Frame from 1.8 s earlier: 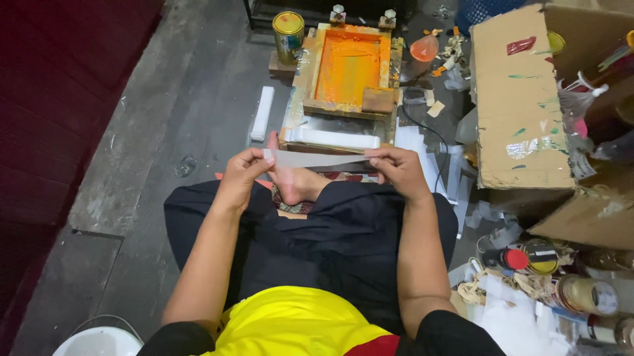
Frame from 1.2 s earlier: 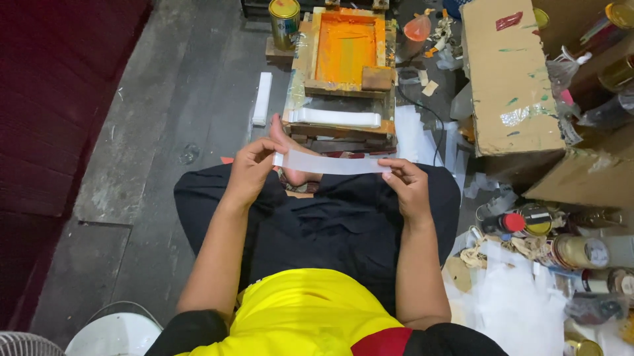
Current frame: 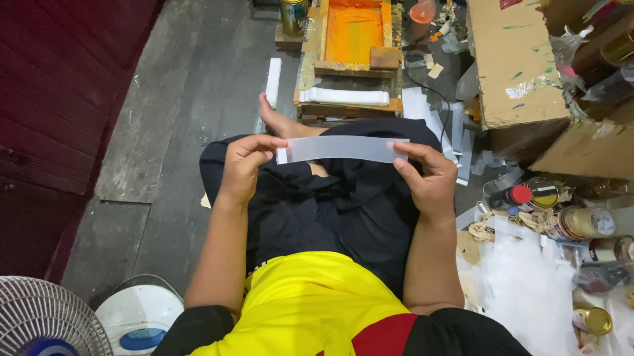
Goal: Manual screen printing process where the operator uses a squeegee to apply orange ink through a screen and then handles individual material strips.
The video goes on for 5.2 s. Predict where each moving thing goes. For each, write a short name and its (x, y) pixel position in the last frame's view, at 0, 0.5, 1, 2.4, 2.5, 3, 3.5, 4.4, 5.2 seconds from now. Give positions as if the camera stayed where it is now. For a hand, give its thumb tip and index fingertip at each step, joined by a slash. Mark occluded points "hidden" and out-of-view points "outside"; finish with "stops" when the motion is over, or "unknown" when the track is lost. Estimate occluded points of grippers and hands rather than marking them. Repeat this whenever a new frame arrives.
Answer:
translucent plastic strip: (343, 147) (345, 147) (345, 151) (353, 98) (355, 92) (362, 87) (386, 105) (343, 95) (333, 100)
left hand: (270, 158)/(283, 142) (266, 158)/(280, 142) (285, 157)/(281, 142) (310, 104)/(304, 90) (314, 99)/(310, 85) (326, 86)/(321, 77) (345, 105)/(342, 95) (304, 90)/(299, 81) (368, 76)/(370, 78)
right hand: (393, 160)/(397, 145) (400, 155)/(404, 141) (402, 158)/(408, 144) (397, 100)/(395, 79) (398, 99)/(395, 84) (404, 94)/(401, 89) (364, 103)/(354, 97) (374, 97)/(367, 94) (369, 106)/(365, 100)

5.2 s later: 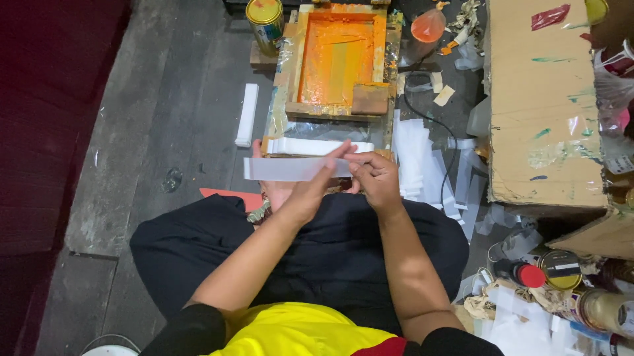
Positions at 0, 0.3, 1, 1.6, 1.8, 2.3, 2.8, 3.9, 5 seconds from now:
translucent plastic strip: (300, 169) (321, 168) (309, 158) (308, 172) (306, 175) (312, 173) (309, 140) (325, 109) (324, 105)
wooden screen frame with orange ink: (339, 62) (339, 62) (339, 62) (339, 62) (339, 62) (339, 62) (339, 62) (330, 39) (330, 44)
left hand: (337, 157)/(349, 138) (340, 162)/(360, 152) (267, 146)/(288, 133) (272, 181)/(279, 171) (271, 189)/(272, 176) (308, 210)/(305, 196) (307, 181)/(308, 174) (328, 134)/(322, 119) (317, 130)/(305, 107)
right hand: (352, 165)/(349, 155) (355, 165)/(353, 157) (364, 155)/(365, 148) (352, 163)/(352, 150) (346, 164)/(348, 159) (324, 136)/(325, 129) (348, 127)/(346, 93) (342, 79)/(350, 59) (341, 90)/(348, 64)

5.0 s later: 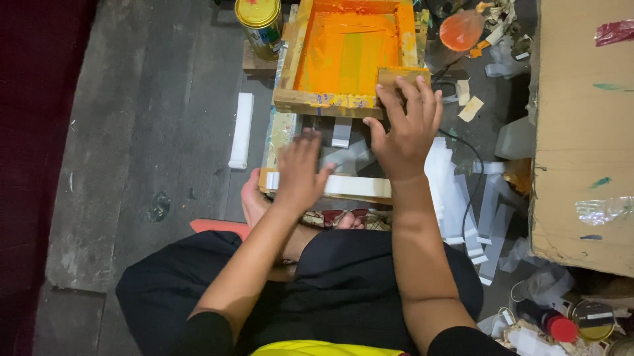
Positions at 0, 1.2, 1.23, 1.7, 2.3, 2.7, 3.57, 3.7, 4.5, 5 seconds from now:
wooden squeegee: (403, 83) (386, 132) (386, 131) (360, 98) (348, 117) (347, 114) (348, 113) (346, 125) (346, 95) (346, 100)
wooden screen frame with orange ink: (351, 53) (346, 77) stops
left hand: (333, 164)/(318, 133) (312, 149)/(283, 131) (312, 149)/(283, 131) (313, 158)/(284, 137) (312, 162)/(284, 138) (314, 159)/(280, 135) (312, 161)/(279, 136) (311, 161)/(278, 136) stops
right hand: (364, 118)/(376, 89) (376, 161)/(373, 127) (378, 156)/(373, 128) (362, 109)/(348, 93) (341, 127)/(338, 107) (346, 120)/(336, 115) (343, 128)/(339, 108) (346, 140)/(337, 122) (348, 102)/(335, 85) (345, 110)/(337, 88)

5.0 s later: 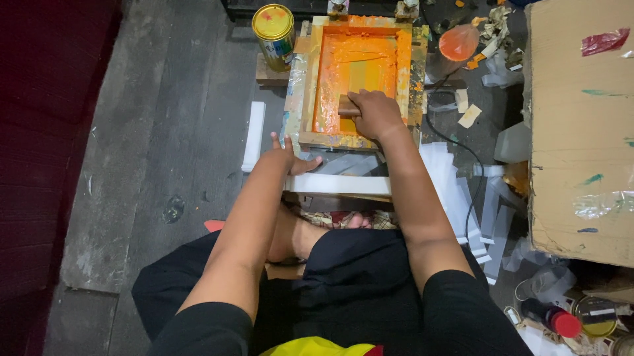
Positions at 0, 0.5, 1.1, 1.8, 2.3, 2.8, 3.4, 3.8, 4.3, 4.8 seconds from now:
wooden squeegee: (356, 106) (357, 105) (357, 106) (353, 126) (353, 98) (354, 104) (356, 126) (360, 97) (358, 105) (351, 125)
right hand: (358, 114)/(350, 93) (357, 114)/(349, 92) (357, 113)/(350, 92) (359, 134)/(352, 124) (361, 104)/(351, 96) (360, 115)/(351, 94) (366, 133)/(354, 128) (368, 107)/(356, 92) (357, 115)/(352, 91) (357, 133)/(347, 126)

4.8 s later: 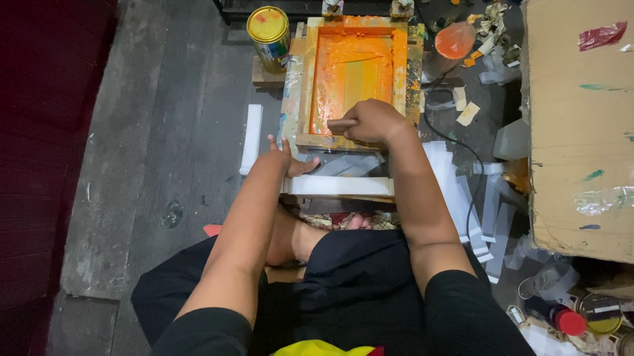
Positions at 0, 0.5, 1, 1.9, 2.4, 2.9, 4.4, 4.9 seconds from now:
wooden squeegee: (347, 125) (354, 100) (352, 128) (351, 112) (350, 110) (349, 110) (349, 120) (352, 101)
right hand: (352, 133)/(343, 126) (357, 106)/(349, 87) (353, 143)/(350, 131) (348, 124)/(349, 98) (359, 118)/(348, 117) (347, 122)/(347, 100) (351, 127)/(344, 120) (358, 113)/(350, 91)

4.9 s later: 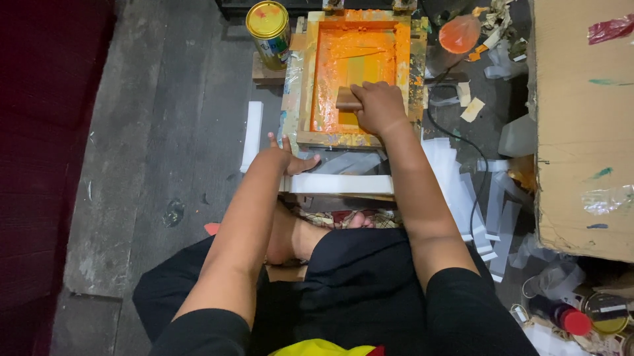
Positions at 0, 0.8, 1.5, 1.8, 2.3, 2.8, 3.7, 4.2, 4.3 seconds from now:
wooden squeegee: (354, 99) (352, 130) (352, 125) (353, 120) (354, 107) (353, 128) (358, 115) (358, 99) (359, 95)
right hand: (360, 110)/(352, 88) (362, 139)/(353, 130) (357, 131)/(347, 127) (361, 126)/(350, 123) (359, 116)/(352, 92) (365, 137)/(359, 128) (361, 125)/(356, 109) (366, 107)/(355, 96) (367, 102)/(355, 86)

